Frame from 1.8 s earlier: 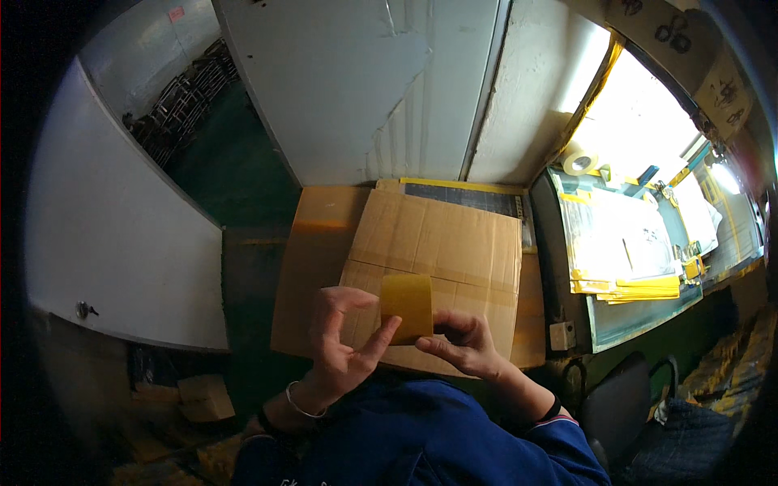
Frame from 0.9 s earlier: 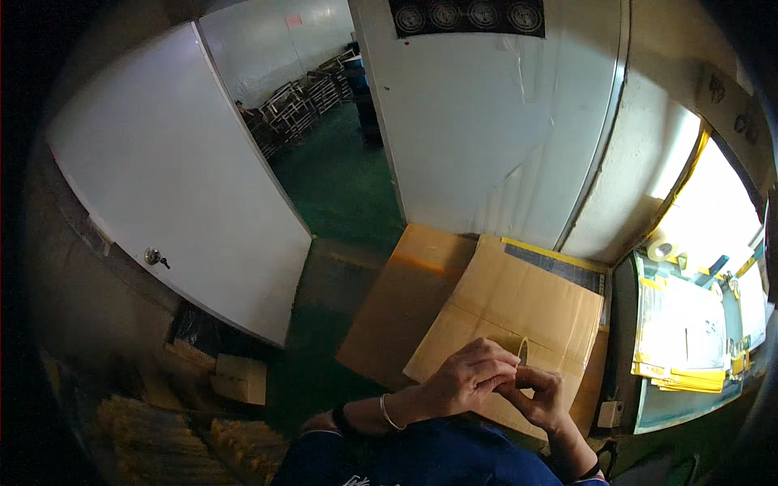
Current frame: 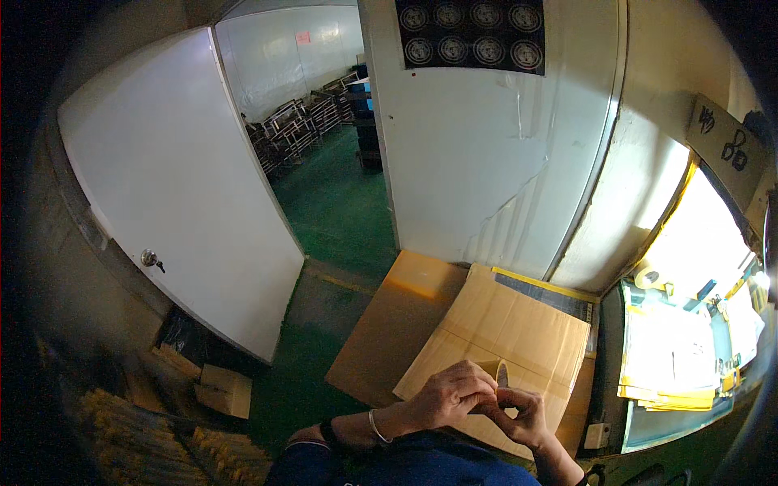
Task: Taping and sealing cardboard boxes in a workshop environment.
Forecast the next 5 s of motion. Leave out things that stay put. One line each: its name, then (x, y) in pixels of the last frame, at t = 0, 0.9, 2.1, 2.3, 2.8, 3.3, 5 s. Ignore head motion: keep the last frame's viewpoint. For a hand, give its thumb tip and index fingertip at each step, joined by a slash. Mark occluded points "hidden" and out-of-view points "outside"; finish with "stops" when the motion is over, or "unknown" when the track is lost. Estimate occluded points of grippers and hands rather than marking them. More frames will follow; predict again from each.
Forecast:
yellow packing tape roll: (491, 378) (490, 380) (483, 384) (481, 386) (482, 392) (481, 388) (489, 384)
left hand: (487, 399)/(492, 393) (483, 396)/(486, 393) (479, 389)/(481, 371) (479, 386)/(483, 372) (478, 389)/(479, 380) (488, 380)/(493, 356) (493, 373)/(494, 366)
right hand: (485, 408)/(486, 402) (483, 406)/(483, 402) (481, 403)/(480, 390) (480, 407)/(479, 391) (480, 414)/(479, 395) (491, 396)/(484, 390) (540, 403)/(546, 401)

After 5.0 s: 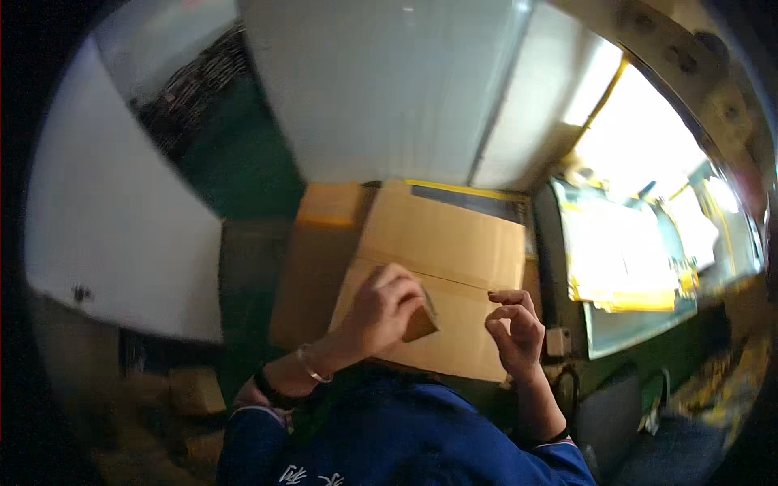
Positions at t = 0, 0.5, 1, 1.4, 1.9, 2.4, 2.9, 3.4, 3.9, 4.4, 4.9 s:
yellow packing tape roll: (417, 316) (452, 327) (459, 333) (464, 339) (462, 330) (458, 348) (450, 343) (550, 281) (548, 293) (546, 299) (545, 301)
left hand: (418, 302)/(416, 294) (444, 313)/(440, 309) (450, 319)/(448, 315) (455, 313)/(453, 310) (449, 319)/(449, 311) (442, 333)/(441, 324) (423, 324)/(420, 326) (315, 253)/(317, 258) (320, 251)/(321, 258) (320, 252)/(320, 259) (334, 269)/(334, 274)
right hand: (483, 326)/(489, 323) (506, 426)/(505, 426) (514, 407)/(515, 406) (517, 339)/(514, 327) (451, 329)/(459, 315) (450, 330)/(452, 325) (451, 373)/(446, 344) (547, 297)/(549, 269) (541, 306)/(557, 296) (539, 310)/(555, 301) (538, 311)/(557, 304)

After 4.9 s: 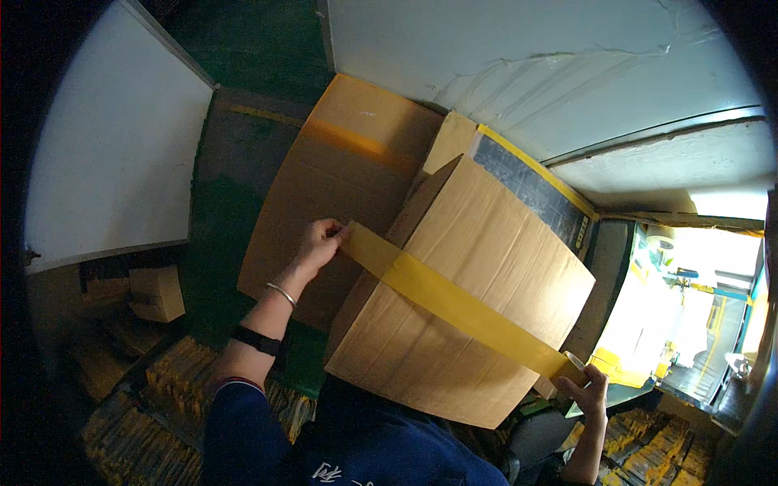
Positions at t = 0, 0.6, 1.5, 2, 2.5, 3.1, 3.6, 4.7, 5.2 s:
yellow packing tape roll: (569, 373) (570, 372) (564, 363) (565, 363) (583, 371) (548, 353) (535, 346) (521, 336) (539, 342)
left hand: (345, 229)/(343, 233) (378, 244)/(373, 248) (387, 245)/(395, 242) (447, 303)/(446, 254) unknown
right hand: (559, 382)/(576, 380) (560, 380)/(577, 378) (553, 378)/(567, 360) (553, 375)/(568, 369) (573, 374)/(587, 378) (540, 351)/(548, 348) (529, 343)/(534, 339) (516, 335)/(519, 329) (626, 341)/(628, 340)

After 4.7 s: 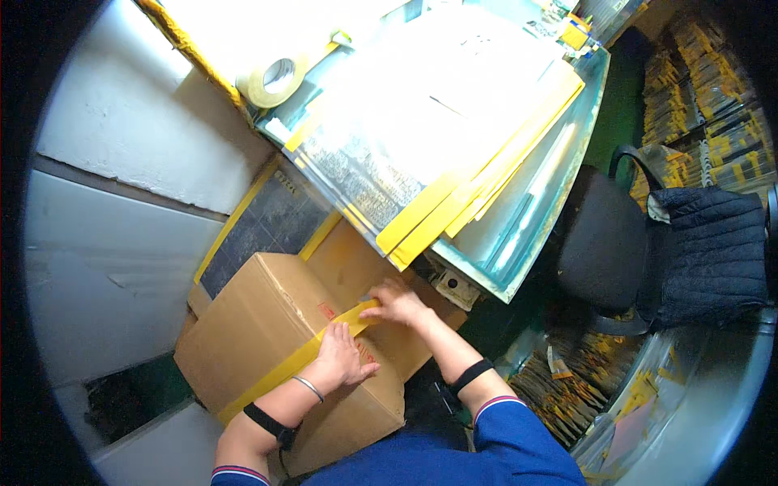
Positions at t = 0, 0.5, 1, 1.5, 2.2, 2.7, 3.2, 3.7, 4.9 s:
yellow packing tape roll: (370, 309) (363, 308) (366, 307) (366, 300) (374, 307) (374, 303) (375, 305) (374, 297) (372, 275)
slim utility knife: (452, 107) (463, 117) (410, 317) (367, 337) (363, 338) (378, 342) (362, 332) (380, 336) (363, 316)
left hand: (378, 367)/(345, 333) (360, 339)/(351, 337) (351, 310)/(352, 288) (362, 307)/(350, 303) (368, 313)/(367, 302) (368, 310)/(367, 300) (368, 311)/(366, 301) (366, 303)/(364, 296) (362, 286)/(364, 278)
right hand: (363, 317)/(373, 297) (458, 123)/(465, 113) (424, 335)/(426, 322) (372, 350)/(363, 337) (374, 355)/(363, 337) (388, 360)/(377, 340) (375, 349)/(361, 331) (392, 350)/(383, 336) (336, 320)/(362, 316)

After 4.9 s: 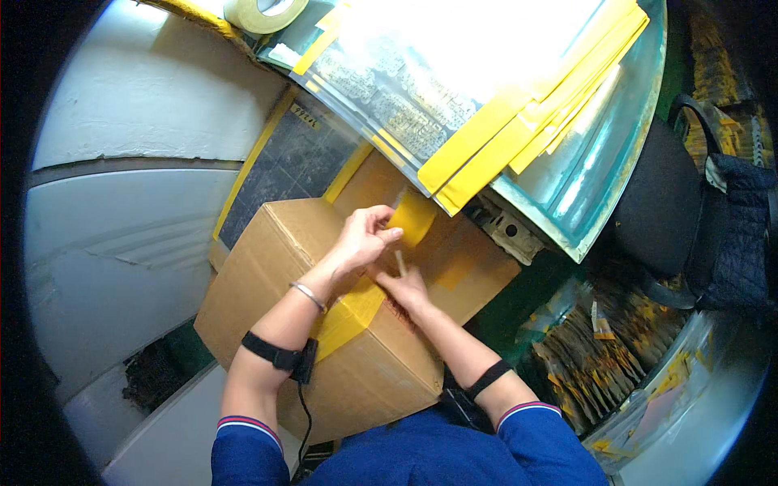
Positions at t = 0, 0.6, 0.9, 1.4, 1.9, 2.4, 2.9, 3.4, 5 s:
yellow packing tape roll: (411, 217) (307, 304) (310, 326) (318, 337) (347, 383) (343, 394) (328, 397) (328, 419) (306, 447)
slim utility knife: (401, 264) (524, 196) (548, 157) (550, 161) (563, 176) (571, 180) (506, 50) (491, 78) (491, 78)
left hand: (400, 231)/(402, 221) (300, 335)/(299, 316) (303, 359)/(299, 340) (312, 368)/(309, 351) (341, 404)/(338, 385) (336, 413)/(333, 393) (328, 416)/(320, 397) (320, 426)/(310, 407) (292, 445)/(289, 441)
right hand: (370, 270)/(399, 262) (541, 218)/(541, 207) (559, 159)/(554, 153) (565, 169)/(562, 144) (483, 269)/(482, 240) (581, 192)/(585, 183) (518, 58)/(528, 45) (344, 435)/(330, 408) (331, 467)/(315, 447)

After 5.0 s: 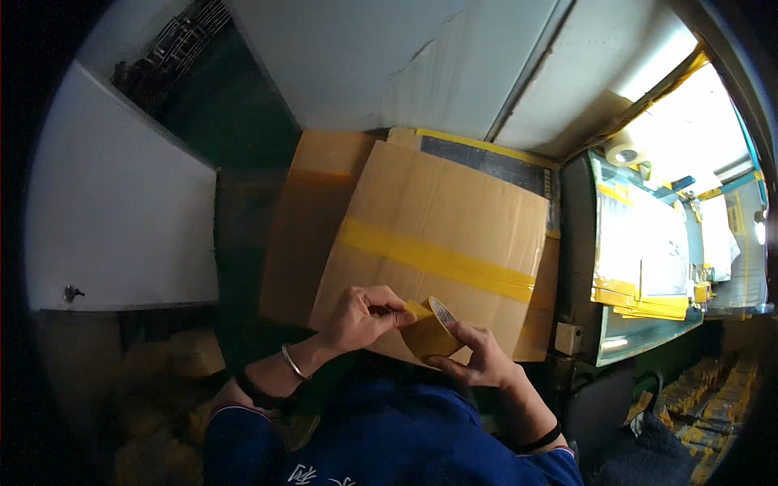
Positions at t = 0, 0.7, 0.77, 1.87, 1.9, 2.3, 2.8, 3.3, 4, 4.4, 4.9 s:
yellow packing tape roll: (433, 330) (549, 337) (542, 338) (528, 336) (528, 335) (529, 336) (530, 336) (525, 335) (567, 344) (557, 340) (534, 337)
left hand: (412, 318)/(408, 311) (287, 269)/(289, 274) (285, 268)/(286, 273) (337, 282)/(335, 282) (342, 283)/(340, 282) (341, 283)/(340, 279) (334, 274)/(354, 270) (342, 285)/(328, 259) (369, 300)/(353, 264) (366, 299)/(352, 263) (389, 309)/(381, 271)
right hand: (429, 367)/(437, 338) (536, 344)/(556, 340) (530, 345)/(550, 341) (517, 344)/(529, 327) (517, 344)/(530, 327) (520, 341)/(533, 324) (517, 342)/(533, 329) (513, 340)/(525, 328) (558, 350)/(572, 341) (547, 345)/(561, 337) (525, 339)/(538, 336)

